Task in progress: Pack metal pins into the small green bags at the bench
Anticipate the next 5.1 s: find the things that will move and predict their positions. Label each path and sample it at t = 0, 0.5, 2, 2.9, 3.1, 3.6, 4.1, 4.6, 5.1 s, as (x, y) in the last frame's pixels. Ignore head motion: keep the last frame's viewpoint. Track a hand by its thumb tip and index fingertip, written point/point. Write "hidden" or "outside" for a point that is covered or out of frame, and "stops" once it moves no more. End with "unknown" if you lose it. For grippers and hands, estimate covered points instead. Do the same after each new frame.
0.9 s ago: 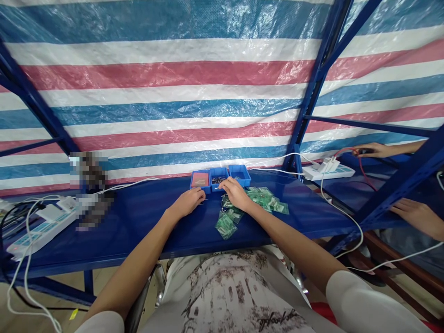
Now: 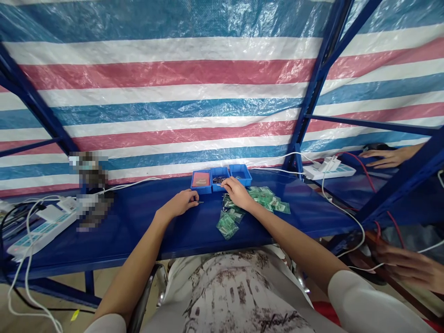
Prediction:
left hand: (198, 203)/(197, 202) (204, 200)/(205, 200) stops

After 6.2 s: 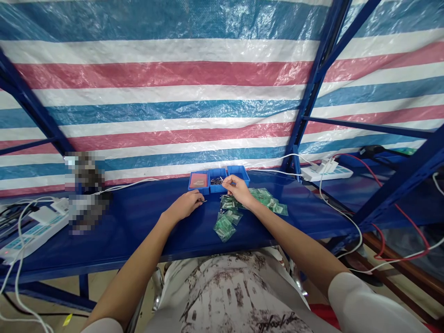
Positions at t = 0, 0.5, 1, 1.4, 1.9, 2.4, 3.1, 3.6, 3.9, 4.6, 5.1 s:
thin metal pin: (222, 179) (224, 176) (221, 184) (222, 177) (223, 179) (225, 181) (212, 200) (213, 201) (215, 193) (220, 189) (219, 185)
right hand: (221, 183)/(225, 184) (226, 179)/(224, 181) (222, 183)/(224, 184) (224, 180)/(222, 183) (222, 181)/(226, 183) (226, 176)/(226, 184) (214, 202)/(212, 202) (215, 201)/(217, 204) (220, 189)/(224, 195) (222, 188)/(224, 189) (222, 187)/(223, 186)

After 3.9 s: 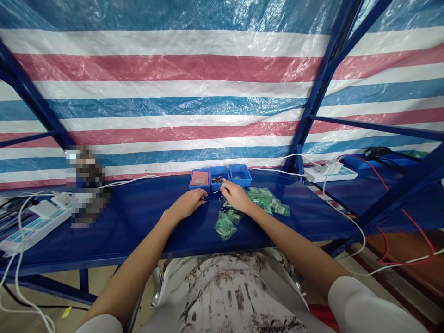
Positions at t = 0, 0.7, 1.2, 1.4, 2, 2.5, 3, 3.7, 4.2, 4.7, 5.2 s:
thin metal pin: (217, 191) (221, 187) (221, 184) (220, 182) (220, 180) stops
right hand: (222, 188)/(225, 194) (224, 186)/(226, 188) (224, 185)/(225, 185) (224, 184)/(223, 182) (224, 181)/(223, 183) (223, 182)/(223, 183) (224, 180)/(223, 183) (226, 179)/(229, 181) (223, 182)/(228, 183) (223, 181)/(223, 185) (224, 181)/(223, 185)

